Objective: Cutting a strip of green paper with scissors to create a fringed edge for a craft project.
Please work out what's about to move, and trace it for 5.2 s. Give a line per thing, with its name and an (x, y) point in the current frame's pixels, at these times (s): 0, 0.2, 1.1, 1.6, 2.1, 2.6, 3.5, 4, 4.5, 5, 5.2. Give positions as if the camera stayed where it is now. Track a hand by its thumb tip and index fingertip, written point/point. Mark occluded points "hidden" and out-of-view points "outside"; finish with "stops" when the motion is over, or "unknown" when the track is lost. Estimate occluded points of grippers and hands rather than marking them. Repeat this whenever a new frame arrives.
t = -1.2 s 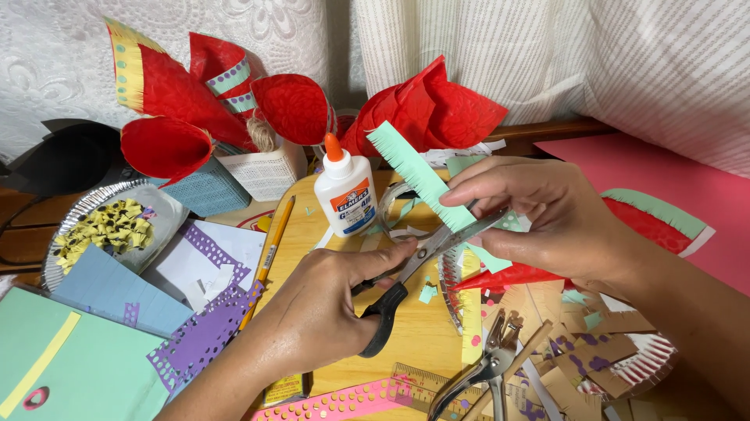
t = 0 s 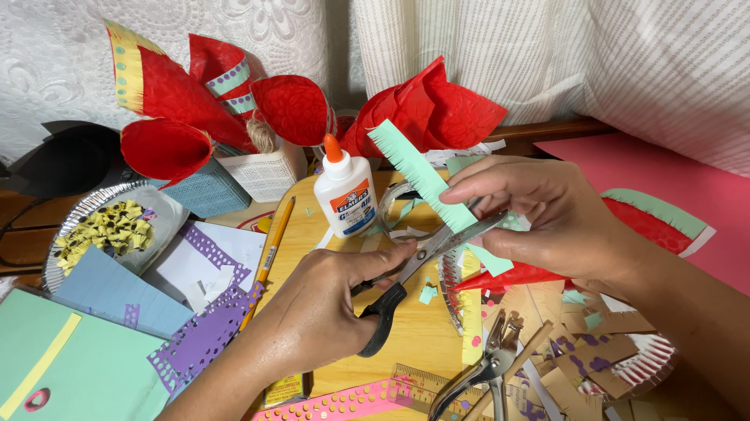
right hand: (480, 237)/(448, 200) (480, 237)/(448, 199) (477, 234)/(445, 200) (478, 238)/(449, 194) (474, 235)/(446, 196) (476, 235)/(445, 194) (477, 236)/(447, 188) (472, 236)/(446, 185) stops

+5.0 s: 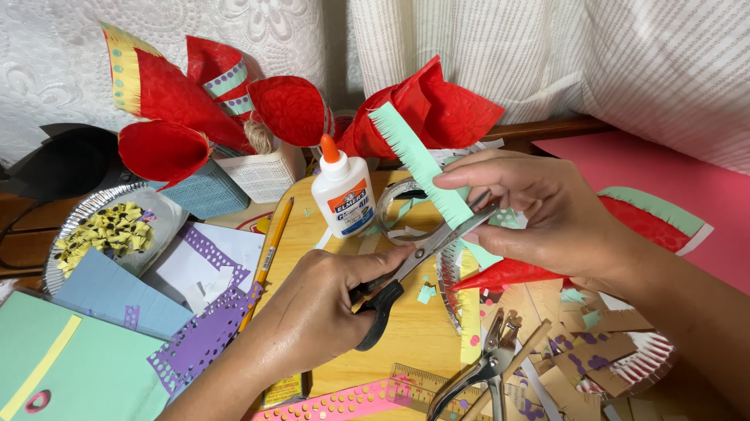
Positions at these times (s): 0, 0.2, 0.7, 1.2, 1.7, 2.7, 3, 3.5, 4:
right hand: (465, 234)/(443, 181) (470, 231)/(444, 179) (465, 234)/(443, 178) (465, 235)/(443, 179) (466, 234)/(442, 176) (465, 232)/(441, 171) (466, 231)/(450, 192) (469, 231)/(438, 196) (462, 232)/(440, 198)

